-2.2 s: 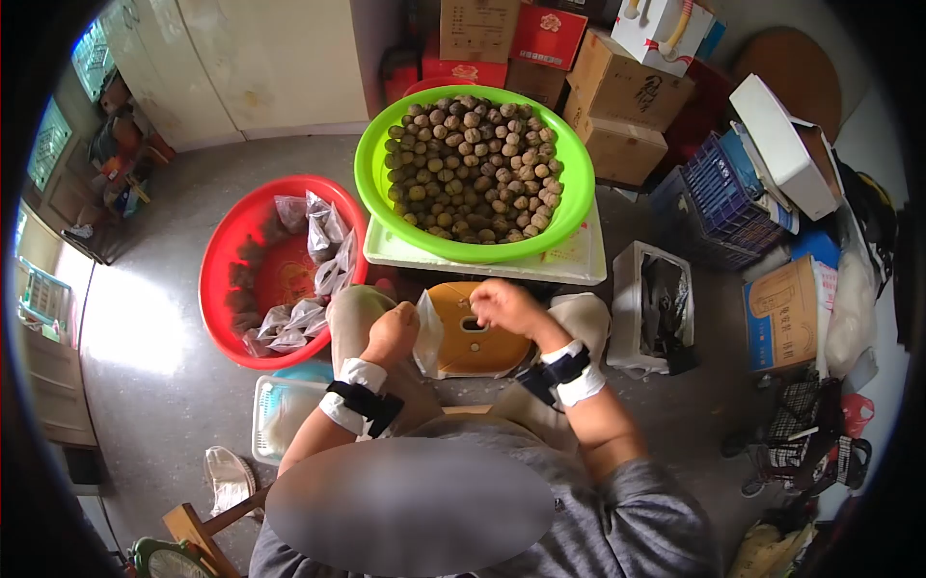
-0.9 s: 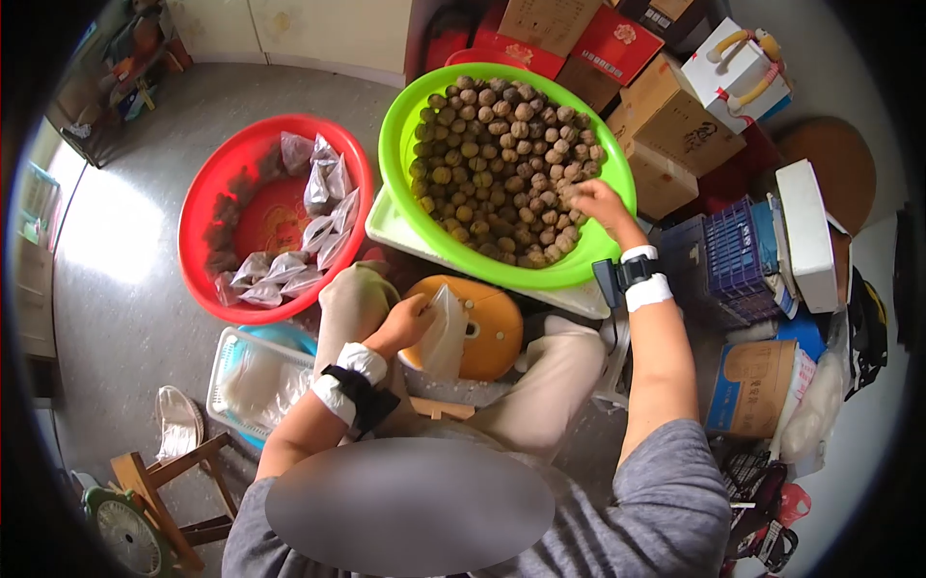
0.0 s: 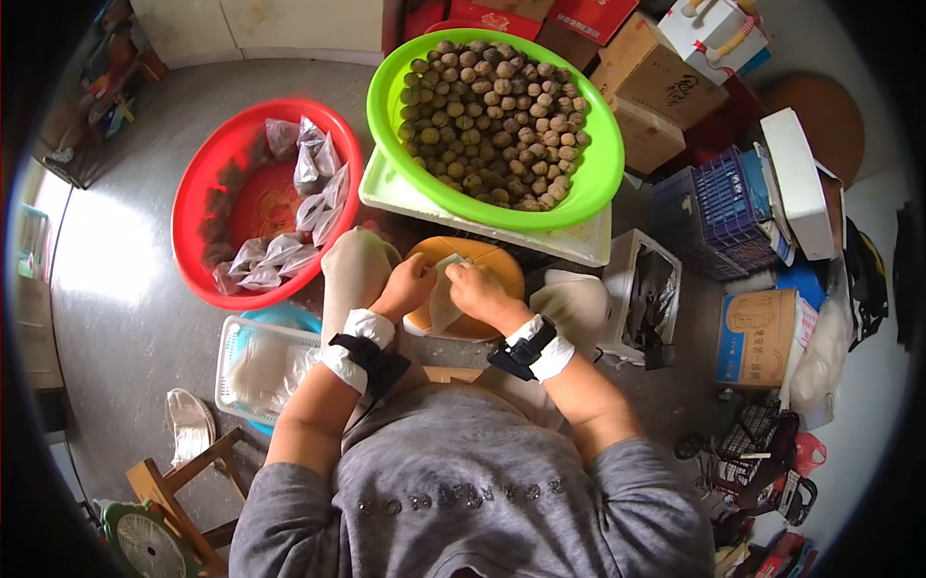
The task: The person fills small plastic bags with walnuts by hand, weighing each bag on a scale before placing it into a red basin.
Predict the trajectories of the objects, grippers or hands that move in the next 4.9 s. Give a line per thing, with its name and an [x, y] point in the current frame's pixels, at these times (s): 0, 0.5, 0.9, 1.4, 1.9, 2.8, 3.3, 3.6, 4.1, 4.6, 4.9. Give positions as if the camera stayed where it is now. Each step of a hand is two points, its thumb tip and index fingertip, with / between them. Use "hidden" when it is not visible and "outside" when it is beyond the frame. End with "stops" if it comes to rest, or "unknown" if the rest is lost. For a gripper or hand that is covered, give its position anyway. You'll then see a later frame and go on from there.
small clear plastic bag: [444, 296] [448, 282] [446, 276] [442, 274] [439, 294] [440, 275] [440, 272] [437, 274] [430, 282] [433, 275] [434, 273]
brown walnut: [446, 274] [441, 296] [441, 287] [439, 288] hidden hidden hidden hidden hidden hidden hidden
right hand: [456, 279]/[455, 278] [542, 175]/[540, 166] [555, 168]/[549, 158] [555, 190]/[556, 180] [450, 263]/[440, 255] [539, 115]/[539, 115] [542, 96]/[556, 89] [547, 101]/[538, 89] [442, 267]/[440, 255] [463, 226]/[458, 221] [541, 90]/[545, 87]

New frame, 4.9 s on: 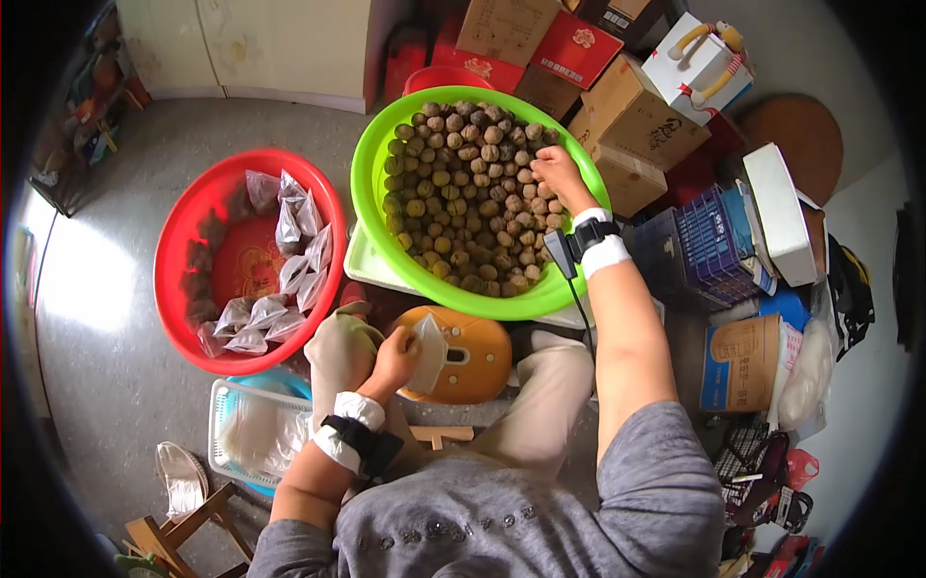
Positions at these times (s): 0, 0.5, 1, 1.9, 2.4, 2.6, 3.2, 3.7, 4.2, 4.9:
small clear plastic bag: [425, 355] [429, 351] [426, 355] [423, 366] [431, 357] [434, 355] [430, 356] [415, 372] [422, 363] [426, 359]
brown walnut: hidden hidden hidden hidden hidden hidden [485, 190] [423, 355] hidden hidden
right hand: [532, 162]/[535, 157] [520, 159]/[524, 153] [477, 305]/[460, 282] [434, 358]/[437, 355] [518, 168]/[521, 162] [494, 141]/[503, 131] [504, 194]/[490, 174] [426, 356]/[425, 352] [445, 345]/[447, 339] [505, 203]/[502, 196]

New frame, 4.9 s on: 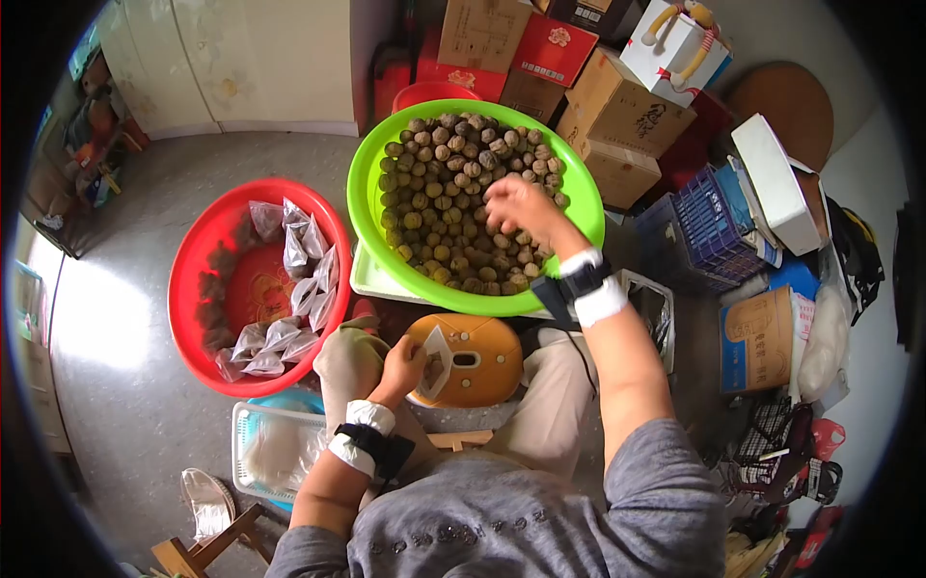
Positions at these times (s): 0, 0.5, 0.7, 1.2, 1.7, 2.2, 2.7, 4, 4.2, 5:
brown walnut: hidden hidden hidden [508, 187] [432, 359] hidden hidden hidden hidden hidden
right hand: [491, 204]/[488, 198] [509, 146]/[505, 140] [502, 147]/[504, 141] [513, 205]/[507, 181] [432, 370]/[432, 360] [456, 338]/[456, 334] [456, 348]/[454, 342] [478, 156]/[492, 152] [492, 152]/[485, 155] [440, 357]/[437, 356]

